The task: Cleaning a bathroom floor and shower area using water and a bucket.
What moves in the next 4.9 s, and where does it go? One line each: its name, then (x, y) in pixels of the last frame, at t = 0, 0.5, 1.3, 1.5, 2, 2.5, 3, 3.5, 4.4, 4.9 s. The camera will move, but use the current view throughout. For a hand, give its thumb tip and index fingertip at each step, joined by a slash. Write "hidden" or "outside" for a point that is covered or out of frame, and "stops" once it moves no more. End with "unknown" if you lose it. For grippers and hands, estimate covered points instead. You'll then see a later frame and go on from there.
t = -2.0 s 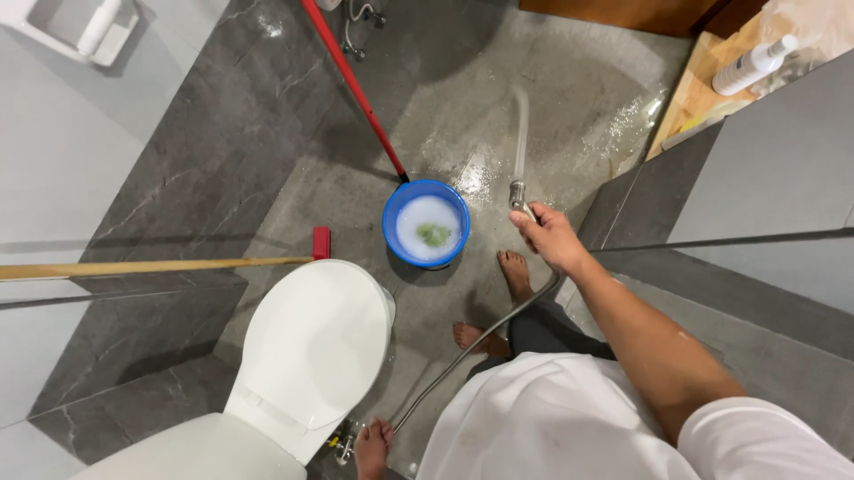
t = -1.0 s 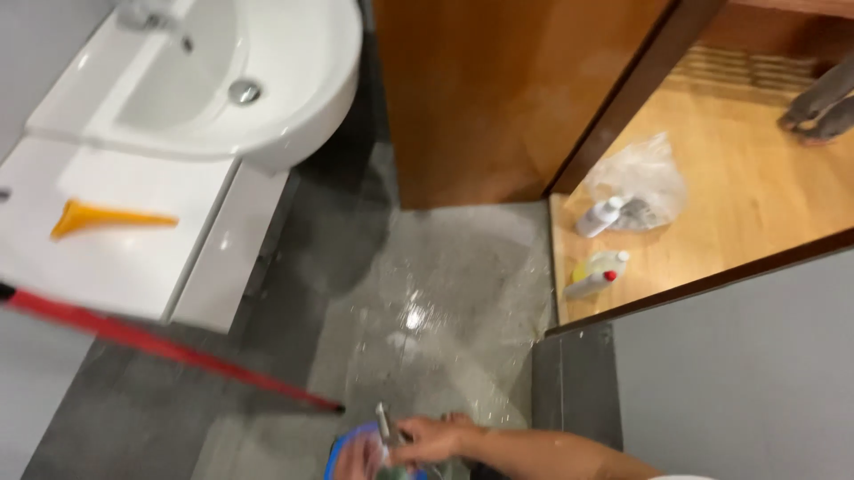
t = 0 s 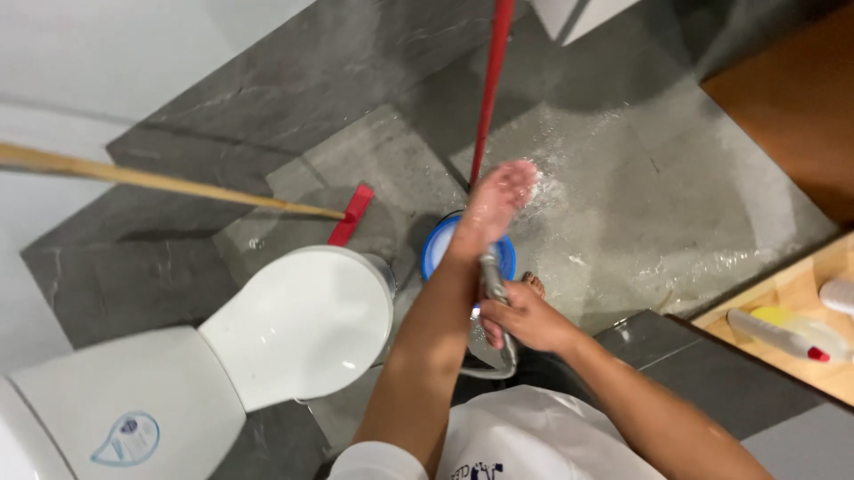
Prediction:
chrome bidet sprayer with hose: (494, 285) (410, 207) (385, 213) (399, 237) (448, 247) (473, 281) (423, 258) (423, 305) (416, 454) outside
left hand: (504, 165)/(523, 166) (344, 200)/(361, 188) (373, 233)/(391, 232) (397, 245)/(413, 245) (455, 275)/(482, 286) (479, 312)/(484, 306) outside outside outside outside
right hand: (480, 305)/(489, 314) (414, 182)/(403, 210) (367, 176)/(379, 203) (378, 207)/(391, 241) (431, 225)/(427, 237) (462, 266)/(456, 284) (411, 254)/(417, 266) (414, 301)/(417, 309) (398, 455)/(412, 456) outside

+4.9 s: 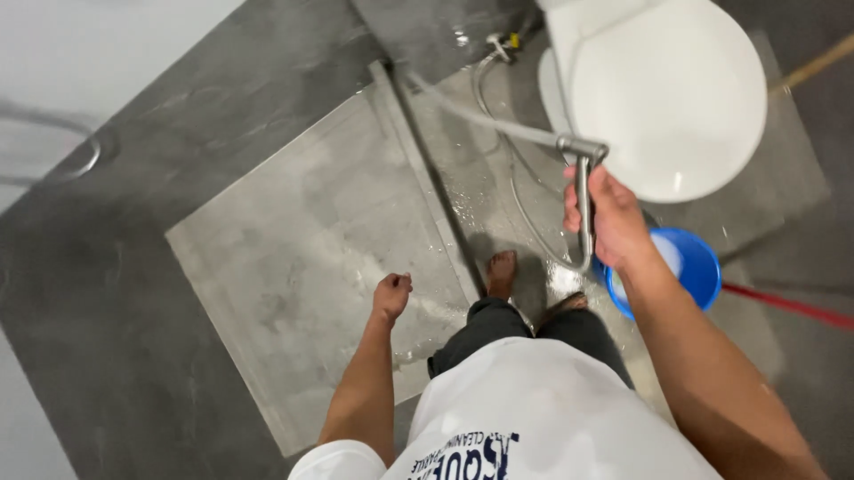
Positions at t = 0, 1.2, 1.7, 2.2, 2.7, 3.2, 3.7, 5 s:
chrome bidet sprayer with hose: (583, 180) (503, 262) (467, 251) (458, 286) (429, 287) (439, 327) (411, 383) outside
left hand: (408, 275)/(407, 285) (440, 376)/(444, 382) (427, 376)/(438, 379) (507, 403)/(517, 401) (513, 399)/(522, 396) (492, 394)/(503, 389) (472, 403)/(485, 397) (477, 407)/(491, 404)
right hand: (602, 167)/(569, 173) (498, 244)/(497, 267) (454, 242)/(466, 263) (447, 283)/(463, 295) (419, 281)/(431, 295) (432, 327)/(443, 334) (427, 383)/(417, 383) outside

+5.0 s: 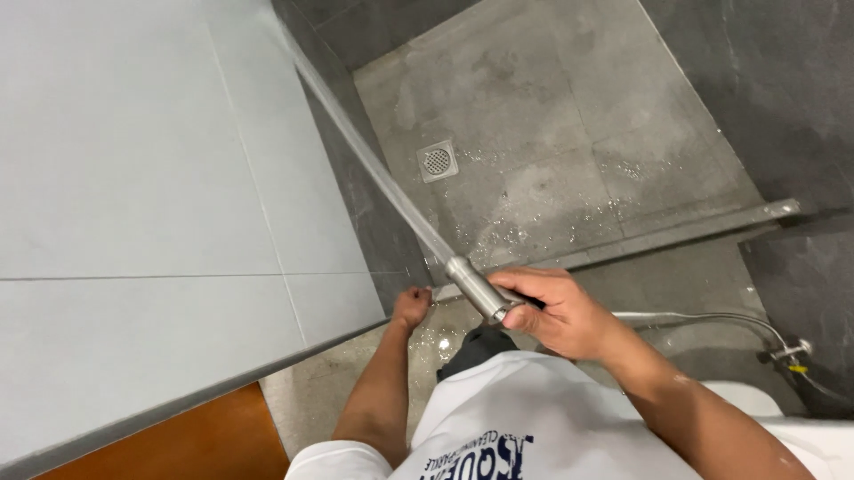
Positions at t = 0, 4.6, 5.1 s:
chrome bidet sprayer with hose: (486, 293) outside outside
right hand: (508, 323)/(480, 286) outside outside

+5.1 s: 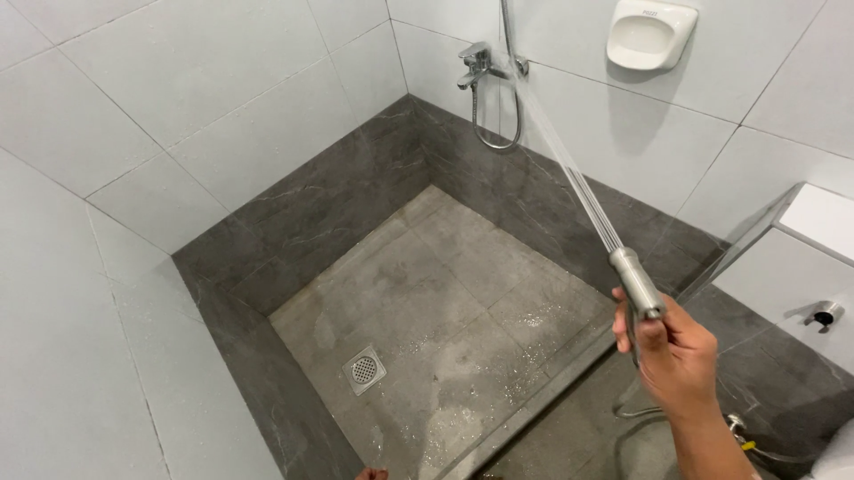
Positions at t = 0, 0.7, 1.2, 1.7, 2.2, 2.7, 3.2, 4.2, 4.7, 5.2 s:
chrome bidet sprayer with hose: (639, 296) (645, 278) (643, 283) (690, 333) (688, 328) (635, 296) (606, 267) (599, 284) (612, 300) (644, 345)
right hand: (652, 326)/(620, 293) (651, 307)/(626, 279) (654, 280)/(629, 280) (693, 324)/(678, 331) (695, 317)/(675, 327) (643, 289)/(624, 294) (619, 267)/(597, 268) (604, 283)/(587, 285) (619, 294)/(601, 298) (654, 331)/(635, 342)

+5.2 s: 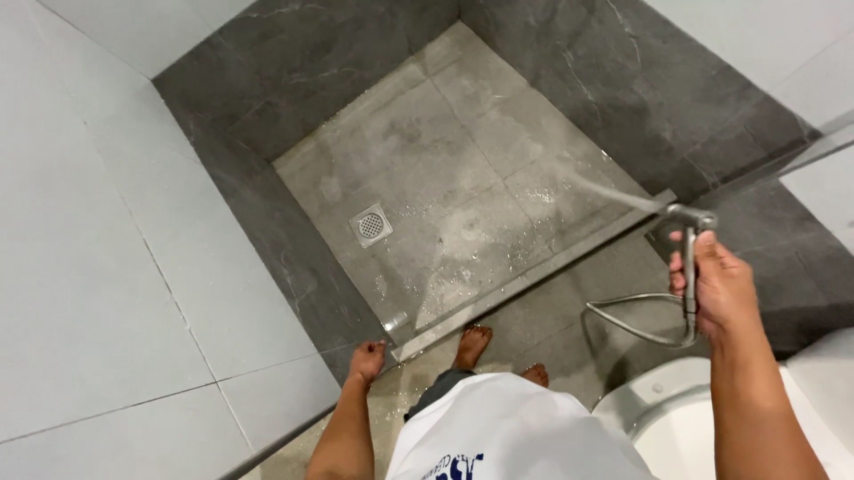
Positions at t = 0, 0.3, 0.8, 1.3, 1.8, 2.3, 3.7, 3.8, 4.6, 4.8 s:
chrome bidet sprayer with hose: (690, 244) (670, 278) (694, 294) (625, 309) (581, 321) (598, 307) (541, 344) (540, 345) (645, 327) (721, 305)
left hand: (384, 341)/(382, 352) (389, 331)/(387, 336) (388, 334)/(384, 343) (396, 335)/(392, 339) (431, 318)/(434, 319) (399, 358)/(400, 367) (392, 367)/(392, 373) (392, 366)/(392, 372) (394, 361)/(396, 368) (394, 355)/(395, 363)
right hand: (710, 231)/(679, 239) (676, 264)/(648, 271) (705, 281)/(676, 286) (633, 296)/(607, 302) (579, 316)/(566, 323) (598, 293)/(587, 306) (539, 331)/(528, 344) (538, 333)/(527, 346) (644, 310)/(633, 317) (722, 294)/(705, 304)

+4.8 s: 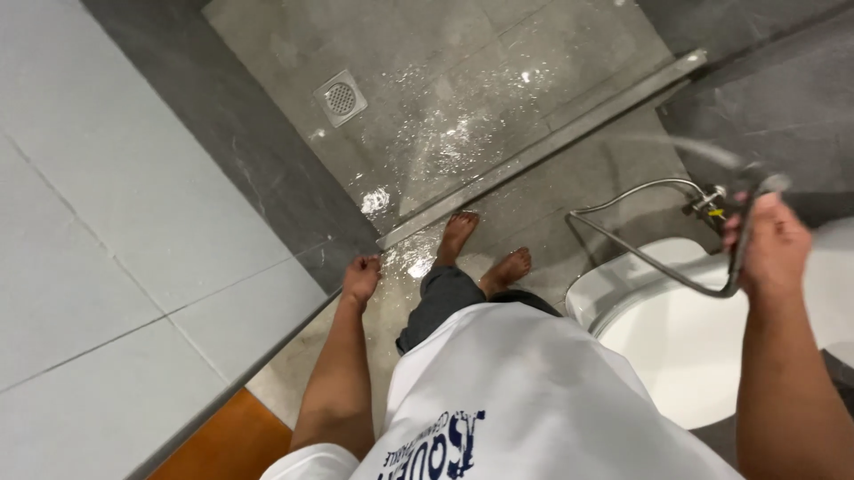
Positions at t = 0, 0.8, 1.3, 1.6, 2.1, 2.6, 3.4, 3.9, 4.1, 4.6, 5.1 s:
chrome bidet sprayer with hose: (750, 209) (840, 187) (831, 169) (769, 177) (667, 184) (578, 199) (634, 170) (552, 205) (561, 219) (509, 233) (647, 183)
right hand: (756, 197)/(731, 207) outside/(817, 193) (853, 164)/(809, 169) (799, 161)/(756, 172) (695, 166)/(654, 174) (599, 181)/(562, 193) (661, 160)/(617, 163) (571, 211)/(537, 205) (587, 241)/(540, 228) (531, 252)/(499, 242) (660, 194)/(624, 184)

